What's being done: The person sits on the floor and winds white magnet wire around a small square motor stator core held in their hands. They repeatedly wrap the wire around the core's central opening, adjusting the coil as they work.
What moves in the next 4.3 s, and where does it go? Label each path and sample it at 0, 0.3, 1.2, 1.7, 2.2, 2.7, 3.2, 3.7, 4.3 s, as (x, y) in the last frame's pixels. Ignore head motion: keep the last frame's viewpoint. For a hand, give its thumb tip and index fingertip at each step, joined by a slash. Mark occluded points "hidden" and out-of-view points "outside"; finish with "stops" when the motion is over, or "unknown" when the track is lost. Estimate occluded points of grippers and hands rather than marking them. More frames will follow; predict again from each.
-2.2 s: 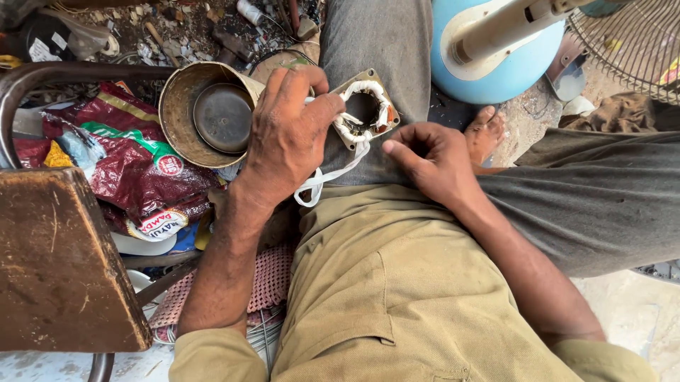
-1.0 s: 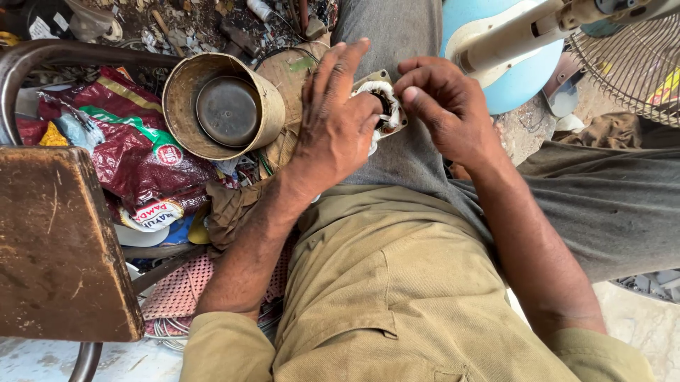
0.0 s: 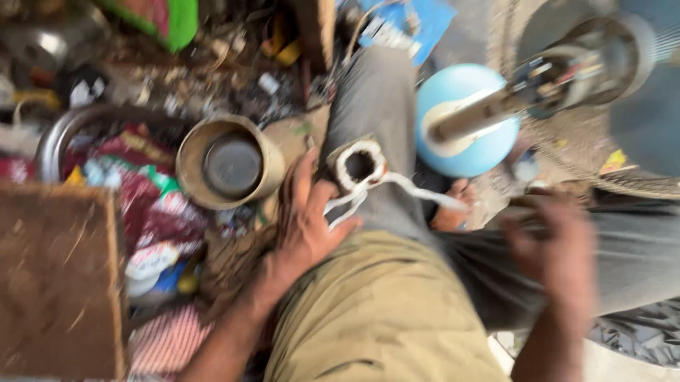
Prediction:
square motor stator core: (359, 166) (356, 164) (357, 165) (354, 163) (364, 165) (356, 164) (369, 173) (369, 176) (365, 178)
white winding strip: (398, 183) (355, 190) (384, 148) (406, 186) (452, 202) (392, 193) (387, 205) (397, 187) (404, 203)
left hand: (354, 223)/(333, 197) (349, 220)/(346, 207) (360, 198)/(359, 164) (357, 193)/(352, 158) (363, 191)/(359, 155) (363, 198)/(361, 175) (360, 196)/(362, 187) (350, 205)/(362, 193) (373, 223)/(369, 218)
right hand: (508, 221)/(518, 200) (368, 221)/(360, 202) (373, 181)/(383, 176) (460, 220)/(460, 215) (527, 231)/(567, 204) (419, 198)/(409, 189) (396, 192)/(400, 209) (397, 184)/(395, 191) (398, 188)/(397, 190)

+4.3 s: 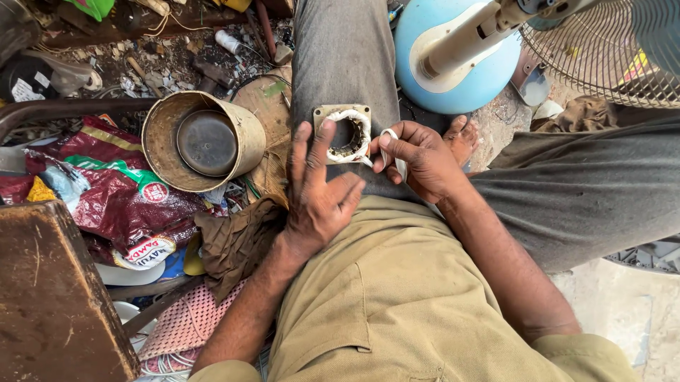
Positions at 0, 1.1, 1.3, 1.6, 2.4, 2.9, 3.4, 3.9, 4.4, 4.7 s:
square motor stator core: (343, 134) (333, 126) (330, 125) (334, 128) (334, 131) (374, 159) (351, 149) (342, 143) stops
white winding strip: (393, 154) (367, 142) (363, 148) (366, 146) (367, 142) (398, 190) (365, 177) (357, 172) stops
left hand: (360, 183)/(355, 179) (340, 162)/(339, 155) (349, 158)/(346, 152) (344, 158)/(343, 150) (348, 178)/(337, 138) (371, 200)/(365, 172) (356, 186)/(350, 165) (349, 176)/(344, 165) (343, 164)/(339, 153) (350, 171)/(349, 147)
right hand: (384, 139)/(384, 141) (348, 156)/(363, 139) (353, 156)/(361, 136) (350, 159)/(361, 136) (357, 157)/(363, 140) (384, 220)/(383, 118) (366, 192)/(373, 119) (357, 181)/(366, 113) (360, 176)/(367, 113) (360, 175)/(367, 112)

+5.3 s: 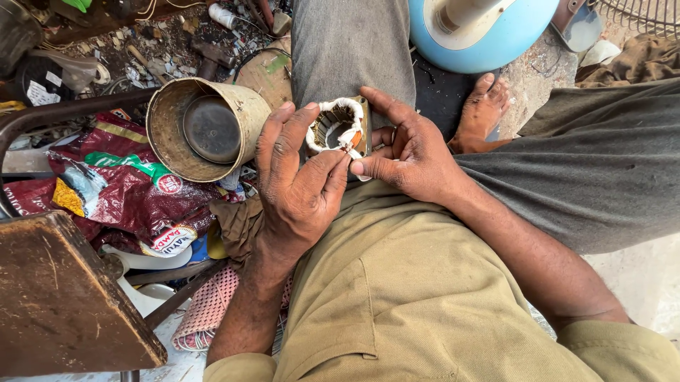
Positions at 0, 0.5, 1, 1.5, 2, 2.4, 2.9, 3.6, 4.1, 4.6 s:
square motor stator core: (338, 127) (339, 127) (328, 120) (332, 94) (325, 94) (321, 97) (340, 79) (340, 74) (334, 94) (332, 93)
white winding strip: (356, 157) (361, 155) (350, 149) (355, 122) (368, 160) (377, 180) (378, 166) (376, 171) stops
left hand: (346, 160)/(337, 150) (346, 170)/(329, 140) (339, 153)/(330, 141) (342, 129)/(337, 116) (331, 153)/(330, 124) (336, 152)/(345, 142) (346, 100)/(353, 54) (340, 102)/(335, 25) (342, 105)/(334, 36) (342, 105)/(327, 36)
right hand: (357, 167)/(364, 90) (361, 163)/(365, 90) (353, 158)/(355, 72) (362, 129)/(375, 69) (373, 153)/(371, 142) (365, 100)/(340, 75) (364, 101)/(361, 66) (353, 107)/(356, 80) (357, 111)/(354, 80) (367, 102)/(368, 77)

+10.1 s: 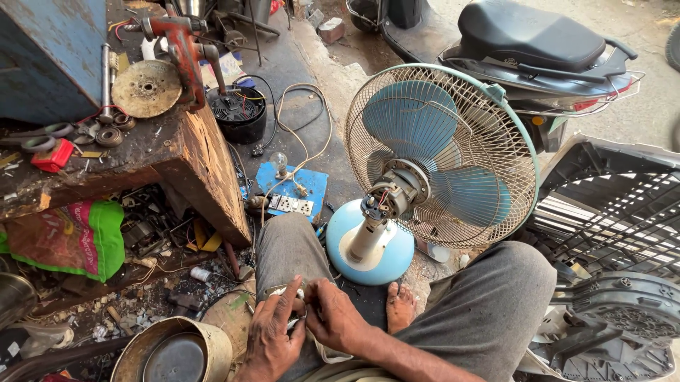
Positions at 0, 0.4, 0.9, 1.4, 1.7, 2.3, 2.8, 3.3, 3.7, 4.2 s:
left hand: (301, 324)/(290, 276) (301, 323)/(295, 279) (304, 326)/(288, 278) (302, 324)/(281, 278) (301, 323)/(280, 279) (302, 324)/(282, 278) (303, 319)/(283, 278) (293, 312)/(283, 286) (306, 325)/(309, 292) (311, 319)/(316, 287)
right hand: (308, 308)/(309, 291) (311, 303)/(319, 297) (311, 313)/(309, 301) (311, 302)/(318, 288) (315, 309)/(312, 294) (321, 308)/(319, 291) (315, 329)/(303, 285) (312, 338)/(303, 283) (308, 331)/(301, 283) (306, 332)/(303, 285)

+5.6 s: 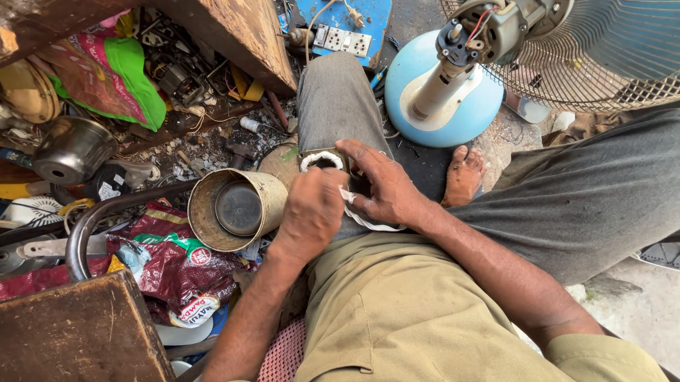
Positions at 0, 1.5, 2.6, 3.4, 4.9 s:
white winding strip: (363, 221) (358, 216) (359, 218) (359, 219) (366, 198)
left hand: (338, 186)/(340, 173) (319, 173)/(299, 140) (330, 184)/(322, 149) (324, 184)/(312, 149) (347, 189)/(341, 171)
right hand: (351, 197)/(339, 142) (349, 199)/(339, 142) (348, 199)/(337, 141) (348, 200)/(336, 142) (368, 169)/(367, 171)

